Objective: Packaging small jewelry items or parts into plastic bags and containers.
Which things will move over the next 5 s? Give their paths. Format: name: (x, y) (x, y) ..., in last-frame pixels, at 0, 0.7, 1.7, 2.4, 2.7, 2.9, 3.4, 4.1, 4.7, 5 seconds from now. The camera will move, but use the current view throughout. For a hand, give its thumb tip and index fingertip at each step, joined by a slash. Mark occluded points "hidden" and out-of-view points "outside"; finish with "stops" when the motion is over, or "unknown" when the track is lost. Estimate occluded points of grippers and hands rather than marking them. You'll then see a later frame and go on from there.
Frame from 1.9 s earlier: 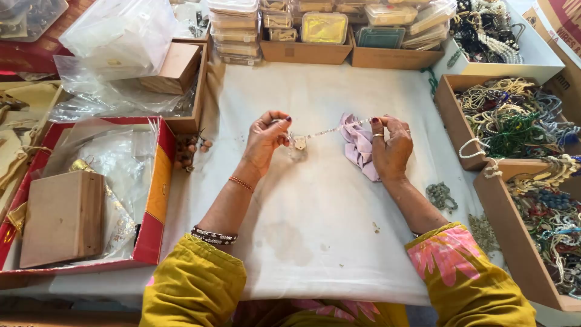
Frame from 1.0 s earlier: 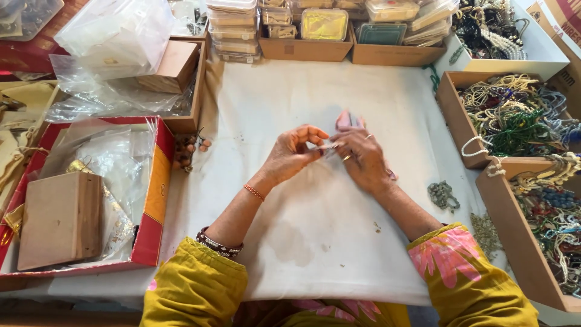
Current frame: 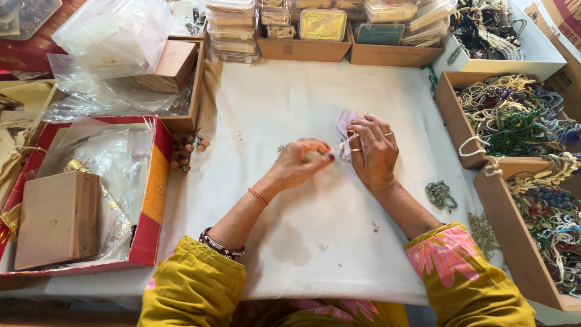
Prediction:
silver beaded bracelet with paper tag: (338, 150) (337, 161) (323, 153) (332, 148) (334, 137) (333, 135) (325, 146) (334, 146) (322, 159) (330, 145)
pink polishing cloth: (348, 134) (348, 134) (348, 134) (348, 134) (348, 134) (348, 134) (369, 133) (358, 133) (325, 143) (358, 118)
left hand: (331, 159)/(326, 161) (338, 166)/(338, 140) (324, 143)/(326, 147) (333, 159)/(339, 154) (319, 146)/(324, 138) (311, 144)/(312, 140) (309, 156)/(310, 154) (310, 154)/(312, 155) (308, 158)/(305, 158) (310, 159)/(305, 160)
right hand: (354, 135)/(352, 127) (339, 146)/(339, 137) (327, 159)/(330, 138) (348, 136)/(350, 132) (356, 131)/(358, 127) (361, 130)/(363, 125) (375, 138)/(372, 127) (377, 141)/(368, 131) (362, 147)/(341, 143) (371, 130)/(365, 120)

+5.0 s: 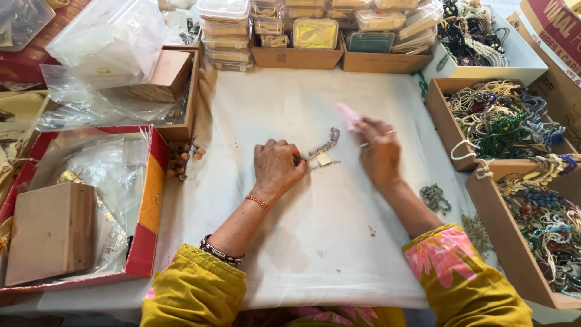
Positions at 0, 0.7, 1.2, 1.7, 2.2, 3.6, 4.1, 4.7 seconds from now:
silver beaded bracelet with paper tag: (323, 148) (325, 150) (325, 154) (339, 140) hidden (323, 155) (315, 163) (340, 150)
pink polishing cloth: (352, 121) (335, 124) (347, 134) (308, 146) (344, 149) (351, 133) (315, 148) (309, 154)
left hand: (304, 163)/(299, 163) (308, 168)/(305, 167) (308, 166)/(306, 166) (307, 167)/(310, 165) (357, 159)/(360, 109) (305, 168)/(300, 166) (302, 167)/(298, 163) (302, 165)/(299, 161)
right hand: (363, 133)/(357, 123) (361, 142)/(351, 128) (358, 147)/(354, 141) (328, 165)/(313, 153) (345, 145)/(342, 135) (363, 144)/(356, 134) (336, 159)/(324, 150) (323, 172)/(309, 160)

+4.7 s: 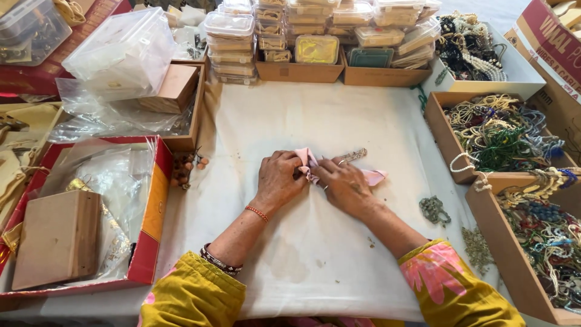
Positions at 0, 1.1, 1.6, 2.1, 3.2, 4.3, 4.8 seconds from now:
silver beaded bracelet with paper tag: (343, 160) (332, 160) (318, 166) (329, 162) (317, 162) (330, 162) (323, 171)
pink polishing cloth: (310, 163) (358, 138) (320, 154) (313, 153) (340, 151) (388, 140) (384, 149)
left hand: (306, 175)/(303, 170) (305, 166)/(304, 165) (304, 168)/(308, 162) (304, 167)/(307, 156) (298, 166)/(299, 155) (307, 158)/(304, 151) (316, 185)/(332, 169)
right hand: (326, 181)/(312, 170) (376, 154)/(366, 142) (342, 163)/(328, 156) (332, 166)/(328, 149) (352, 157)/(348, 148) (349, 152)/(351, 139) (326, 168)/(327, 160)

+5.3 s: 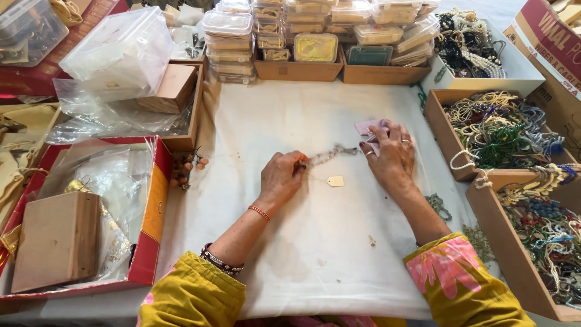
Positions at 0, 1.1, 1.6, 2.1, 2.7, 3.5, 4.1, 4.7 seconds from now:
silver beaded bracelet with paper tag: (327, 155) (337, 161) (325, 166) (329, 166) (337, 161) (337, 161) (330, 159) (349, 154)
pink polishing cloth: (372, 134) (375, 136) (327, 145) (326, 140) (381, 131) (381, 130) (346, 142) (310, 156)
left hand: (305, 166)/(306, 160) (306, 173)/(304, 171) (306, 176)/(303, 174) (304, 173)/(302, 172) stops
right hand: (364, 144)/(371, 130) (384, 142)/(384, 133) (352, 159)/(333, 152) (347, 164)/(334, 149) (396, 149)/(384, 137) (388, 147)/(380, 138) (368, 153)/(355, 150) (336, 174)/(314, 166)

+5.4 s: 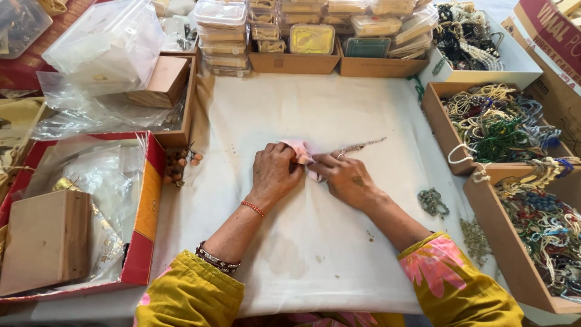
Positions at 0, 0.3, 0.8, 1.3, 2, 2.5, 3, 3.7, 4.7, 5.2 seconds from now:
silver beaded bracelet with paper tag: (343, 151) (330, 151) (345, 149) (335, 150) (327, 163) (336, 133) (310, 150) (320, 156) (327, 154) (325, 153)
pink polishing cloth: (304, 156) (356, 129) (303, 152) (392, 116) (398, 135) (398, 135) (398, 135) (398, 135) (391, 120) (355, 127)
left hand: (298, 165)/(295, 160) (296, 165)/(292, 163) (298, 165)/(294, 158) (300, 157)/(294, 154) (335, 182)/(335, 178) (301, 144)/(304, 142) (308, 148)/(310, 148) (302, 150)/(306, 142) (295, 163)/(295, 153) (304, 170)/(300, 161)
right hand: (331, 173)/(310, 165) (374, 145)/(362, 139) (332, 170)/(313, 161) (391, 134)/(390, 128) (331, 156)/(332, 153) (370, 126)/(374, 127) (338, 149)/(341, 139) (327, 159)/(330, 153) (369, 134)/(374, 124) (362, 137)/(358, 126)

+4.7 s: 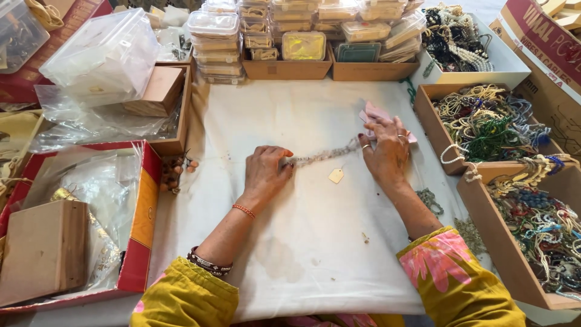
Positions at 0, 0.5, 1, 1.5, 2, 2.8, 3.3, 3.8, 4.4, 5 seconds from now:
silver beaded bracelet with paper tag: (321, 156) (319, 156) (321, 157) (345, 148) (314, 158) (307, 161) (303, 164) (303, 164) (311, 163) (309, 166)
pink polishing cloth: (381, 121) (347, 129) (354, 124) (302, 146) (341, 130) (334, 132) (335, 133) (343, 133) (338, 135) (311, 146)
left hand: (290, 166)/(290, 157) (300, 173)/(295, 164) (297, 171)/(292, 170) (294, 173)/(291, 165) (296, 171)/(291, 169) (323, 166)/(328, 157) unknown
right hand: (362, 135)/(367, 126) (355, 139)/(351, 128) (373, 147)/(361, 141) (330, 172)/(309, 163) (346, 155)/(342, 141) (351, 154)/(340, 140) (352, 154)/(339, 140) (353, 155)/(340, 140) (358, 157)/(344, 142) (337, 162)/(332, 150)

